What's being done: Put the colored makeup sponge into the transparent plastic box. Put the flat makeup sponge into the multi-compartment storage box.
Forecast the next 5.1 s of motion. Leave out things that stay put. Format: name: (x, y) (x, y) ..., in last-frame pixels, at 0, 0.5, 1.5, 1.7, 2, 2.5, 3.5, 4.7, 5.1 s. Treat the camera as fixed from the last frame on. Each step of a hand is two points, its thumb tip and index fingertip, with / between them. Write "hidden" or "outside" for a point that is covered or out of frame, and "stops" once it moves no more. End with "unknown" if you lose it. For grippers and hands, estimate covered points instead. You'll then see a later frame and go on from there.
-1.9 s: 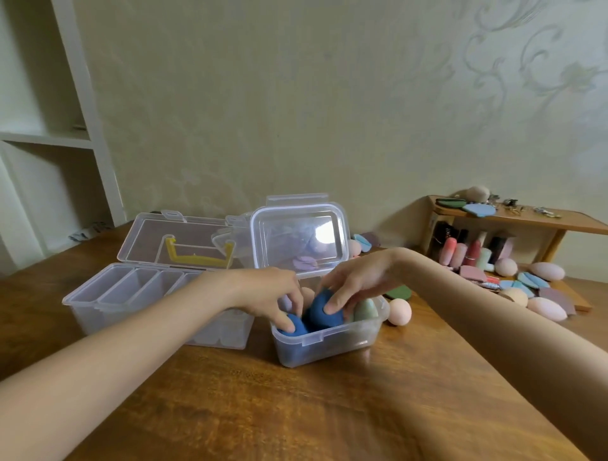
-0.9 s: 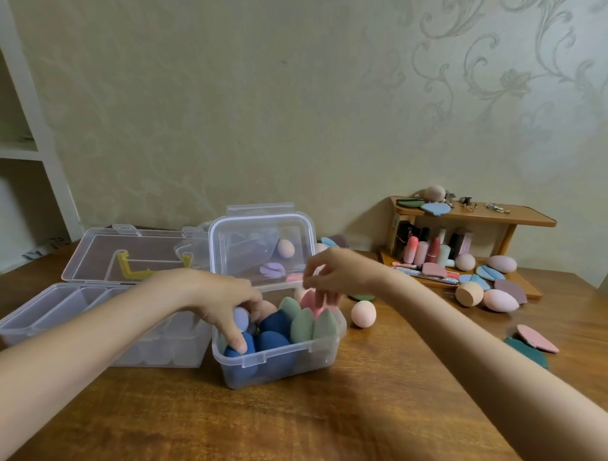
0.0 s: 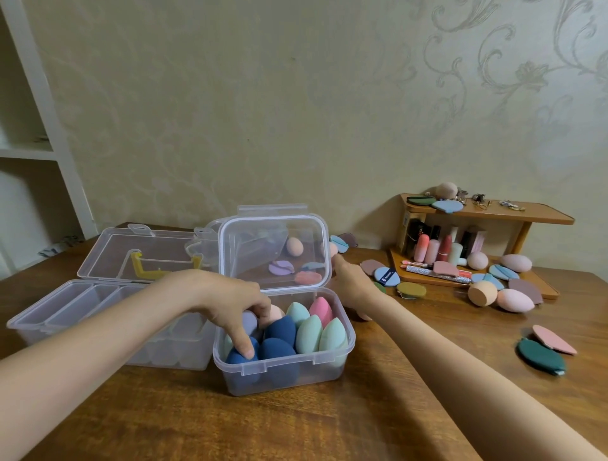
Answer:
clear plastic box with clip lid: (285, 356) (285, 356) (317, 345) (318, 342) (317, 335) (364, 279) (549, 352) stops
clear compartment box with yellow handle: (114, 318) (114, 318) (114, 318) (114, 318) (114, 318) (114, 318) (114, 318) (172, 322) (199, 322)
purple flat puff: (281, 268) (281, 268) (281, 268) (281, 268) (281, 268) (281, 268) (281, 268) (281, 268) (301, 286)
left hand: (258, 352)/(270, 326) (294, 330)/(302, 304) (297, 342)/(294, 303) (295, 352)/(291, 302) (295, 350)/(292, 313) (344, 290)/(353, 273) (301, 310)/(316, 285) (210, 336)/(180, 343) (246, 334)/(207, 346)
right hand: (313, 285)/(321, 263) (366, 276)/(366, 261) (344, 344)/(343, 309) (344, 349)/(343, 310) (344, 350)/(340, 307) (423, 300)/(427, 265) (369, 334)/(366, 325) (268, 276)/(268, 269) (301, 272)/(315, 279)

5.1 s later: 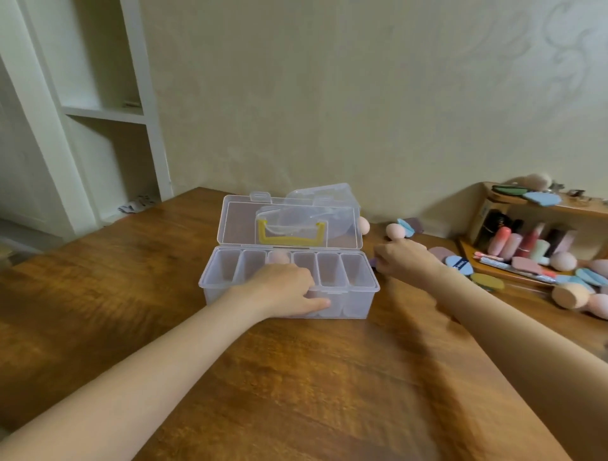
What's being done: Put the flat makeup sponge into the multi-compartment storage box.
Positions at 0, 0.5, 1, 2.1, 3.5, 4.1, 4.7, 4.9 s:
clear compartment box with yellow handle: (290, 280) (327, 282) (327, 282) (349, 287) (346, 285) (351, 285) (370, 281) (370, 282)
purple flat puff: (374, 262) (323, 234) (267, 248) hidden (290, 283) stops
pink flat puff: hidden hidden (407, 267) (305, 250) (299, 284) stops
gray-blue flat puff: (400, 253) (400, 253) (400, 253) hidden hidden (424, 216) (313, 269) (311, 273)
left hand: (332, 297)/(298, 303) (313, 233)/(302, 225) (263, 256)/(263, 250) (284, 285)/(279, 280) (285, 284)/(277, 279) (289, 279)/(282, 279) (303, 266)/(304, 269) (303, 267)/(302, 274)
right hand: (377, 249)/(390, 257) (342, 224)/(336, 238) (394, 223)/(394, 236) (304, 236)/(311, 228) (431, 223)/(434, 239) (432, 219)/(418, 218) (313, 266)/(311, 257) (311, 269)/(314, 266)

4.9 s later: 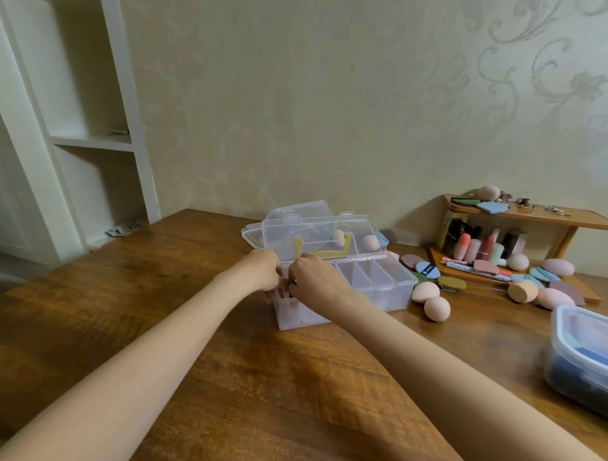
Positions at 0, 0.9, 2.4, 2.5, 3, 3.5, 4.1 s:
gray-blue flat puff: (290, 282) (303, 288) stops
green round flat puff: (419, 278) hidden (305, 290) (305, 290) (306, 292) (306, 292) hidden
pink patterned flat puff: (392, 256) (392, 256) (392, 256) (392, 256) (392, 256) (390, 251) (355, 235)
left hand: (284, 278)/(283, 285) (299, 276)/(303, 272) (311, 283)/(306, 287) (312, 283)/(307, 286) (313, 282)/(309, 285) (312, 284)/(307, 285) (320, 280)/(316, 281)
right hand: (291, 279)/(294, 277) (413, 273)/(419, 268) (392, 234)/(385, 235) (404, 246)/(400, 247) (407, 266)/(407, 253) (386, 254)/(392, 246) (353, 231)/(358, 225)

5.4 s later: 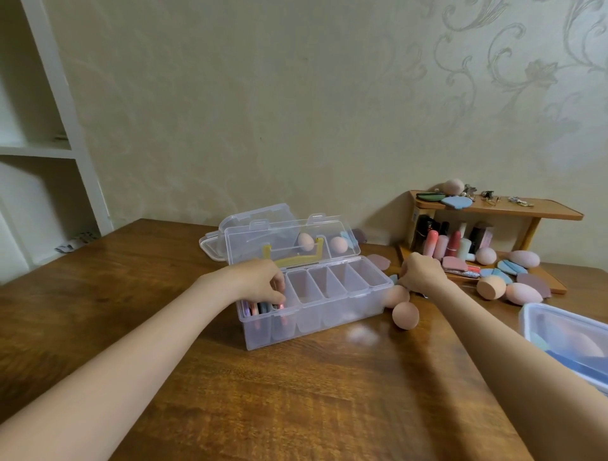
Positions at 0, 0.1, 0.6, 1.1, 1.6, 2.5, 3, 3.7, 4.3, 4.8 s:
light blue puff with navy ribbon: (396, 278) (397, 276) (286, 278) (284, 291) (283, 303) stops
olive flat puff: (430, 290) (430, 290) (430, 290) (430, 290) hidden hidden (298, 297) stops
mauve flat puff: (377, 262) (377, 262) (377, 262) (377, 262) (377, 262) (377, 262) (375, 244) (373, 216) (303, 294) (306, 299)
left hand: (286, 299)/(285, 299) (286, 298)/(285, 298) (284, 299)/(279, 299) (281, 294)/(286, 293) (296, 286)/(287, 301) (285, 288)/(289, 299) (306, 288)/(313, 282) (305, 288)/(311, 285) (303, 290)/(307, 291) (309, 291)/(303, 292)
right hand: (400, 279)/(404, 274) (400, 276)/(405, 269) (285, 275)/(290, 261) (287, 281)/(281, 286) (419, 282)/(426, 270) (301, 278)/(298, 287) (352, 239)/(328, 242) (381, 219)/(367, 216) (309, 279)/(297, 279) (363, 235)/(360, 232)

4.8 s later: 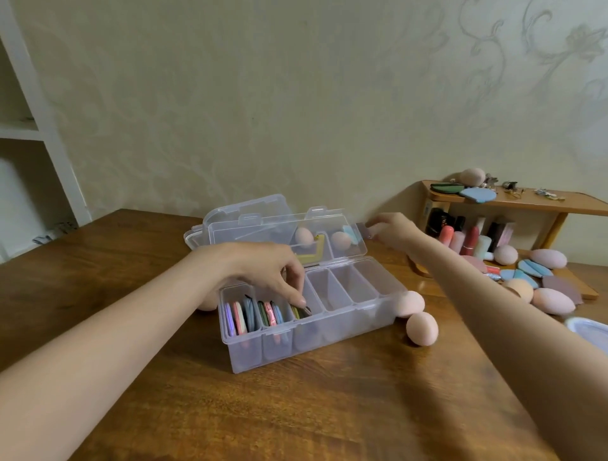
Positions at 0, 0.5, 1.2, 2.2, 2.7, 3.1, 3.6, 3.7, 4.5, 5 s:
gray round flat puff: (364, 231) hidden hidden (344, 253) (321, 284) (302, 308) (303, 308) (304, 307) hidden hidden
teal-blue flat puff: (351, 234) (351, 234) (351, 234) (351, 234) (351, 234) (367, 235) (394, 237) (360, 245) (311, 292) (311, 303)
left hand: (309, 300)/(301, 301) (305, 300)/(301, 298) (306, 301)/(301, 299) (298, 294)/(305, 298) (298, 290)/(305, 293) (301, 294)/(309, 299) (302, 291)/(308, 296) (302, 291)/(306, 294) (300, 302)/(301, 299) (311, 260)/(316, 262)
right hand: (370, 231)/(366, 226) (368, 236)/(358, 234) (352, 236)/(353, 231) (360, 238)/(360, 229) (299, 288)/(296, 286) (404, 264)/(402, 260) (395, 231)/(403, 216) (356, 246)/(364, 231) (308, 286)/(308, 276) (358, 230)/(343, 223)

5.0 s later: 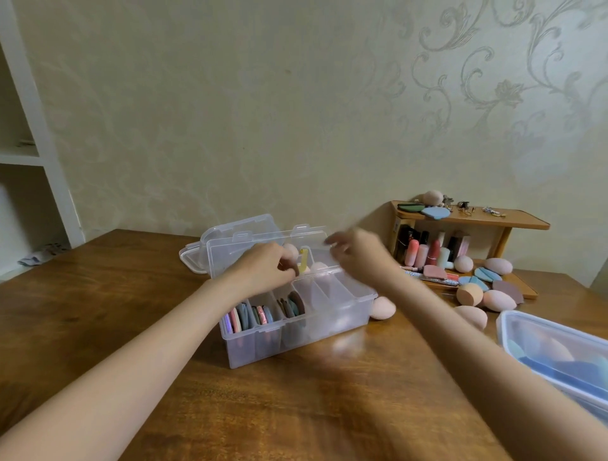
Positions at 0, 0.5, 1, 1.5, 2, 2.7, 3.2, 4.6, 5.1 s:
light blue flower-shaped puff: (436, 212) (433, 212) (371, 232) hidden hidden (305, 306) (306, 306) hidden (317, 312)
dark green flat puff: (411, 207) (411, 207) (411, 207) (411, 207) (411, 207) (406, 206) (404, 208) (318, 307) (326, 309)
left hand: (296, 269)/(300, 272) (315, 277)/(320, 283) (307, 280)/(317, 281) (293, 295)/(306, 289) (306, 285)/(315, 284) (306, 288)/(317, 299) (306, 286)/(317, 296) (310, 297)/(320, 297) (317, 298)/(327, 302)
right hand: (334, 244)/(322, 238) (446, 238)/(434, 228) (386, 235)/(378, 236) (312, 286)/(308, 278) (355, 229)/(345, 233) (420, 224)/(414, 219) (405, 229)/(402, 225) (321, 288)/(316, 295) (423, 267)/(428, 263)

